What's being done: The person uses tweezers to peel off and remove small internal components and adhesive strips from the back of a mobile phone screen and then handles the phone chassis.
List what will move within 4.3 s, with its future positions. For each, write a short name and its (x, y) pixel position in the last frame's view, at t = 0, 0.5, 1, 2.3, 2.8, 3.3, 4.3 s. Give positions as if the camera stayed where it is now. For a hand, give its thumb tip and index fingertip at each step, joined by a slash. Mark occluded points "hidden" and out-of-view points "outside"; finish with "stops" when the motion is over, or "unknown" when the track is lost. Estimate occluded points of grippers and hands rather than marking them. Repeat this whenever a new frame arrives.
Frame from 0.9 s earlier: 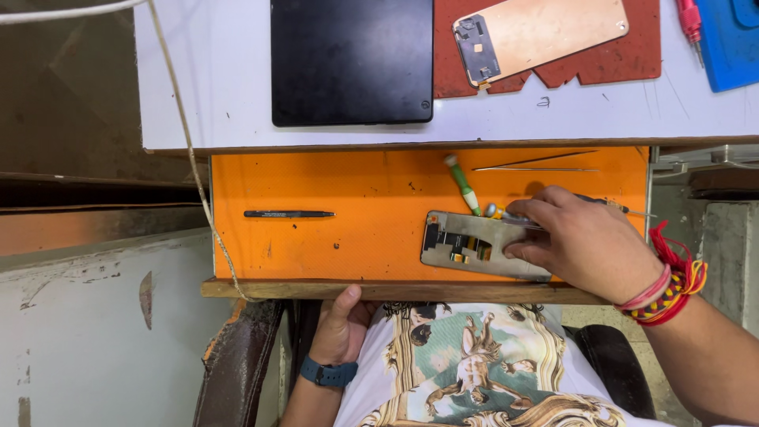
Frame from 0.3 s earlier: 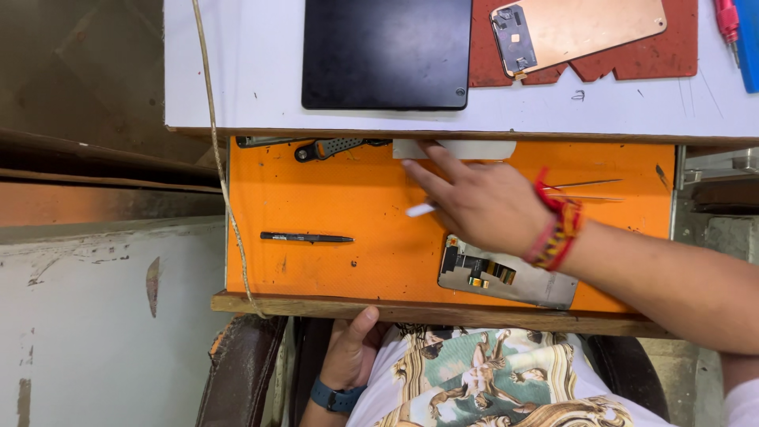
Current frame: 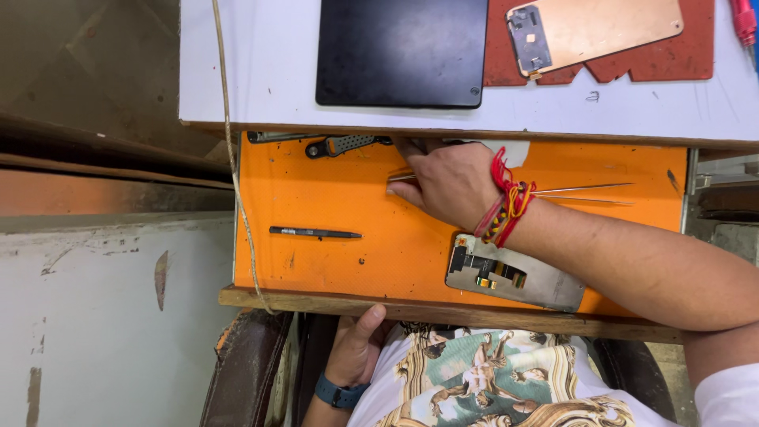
orange-lined wooden drawer: (458, 231) (455, 230) (462, 233) (436, 244) (445, 252) (449, 216) (449, 216)
metal tweezers: (402, 178) (311, 191) (353, 240) (611, 142) (745, 63) (710, 71) (654, 84)
silver phone chassis with flex cable: hidden hidden (340, 173) (571, 63) (572, 96) (570, 104) (470, 115)
hollow grey phone frame with camera cutouts: (285, 136) (278, 139) (334, 172) (585, 18) outside stops
copper-backed phone screen: (595, 28) (595, 28) (595, 28) (595, 28) (595, 28) (595, 28) (589, 91)
left hand: (377, 309)/(381, 284) (375, 309)/(382, 284) (382, 311)/(385, 282) (375, 289)/(377, 314) (383, 295)/(387, 305) (411, 309)/(398, 322) (451, 113)/(459, 98)
right hand: (393, 189)/(405, 142) (312, 200)/(313, 142) (373, 223)/(367, 212) (582, 129)/(589, 97) (669, 57)/(693, 34) (587, 166)/(634, 74) (619, 138)/(612, 59)

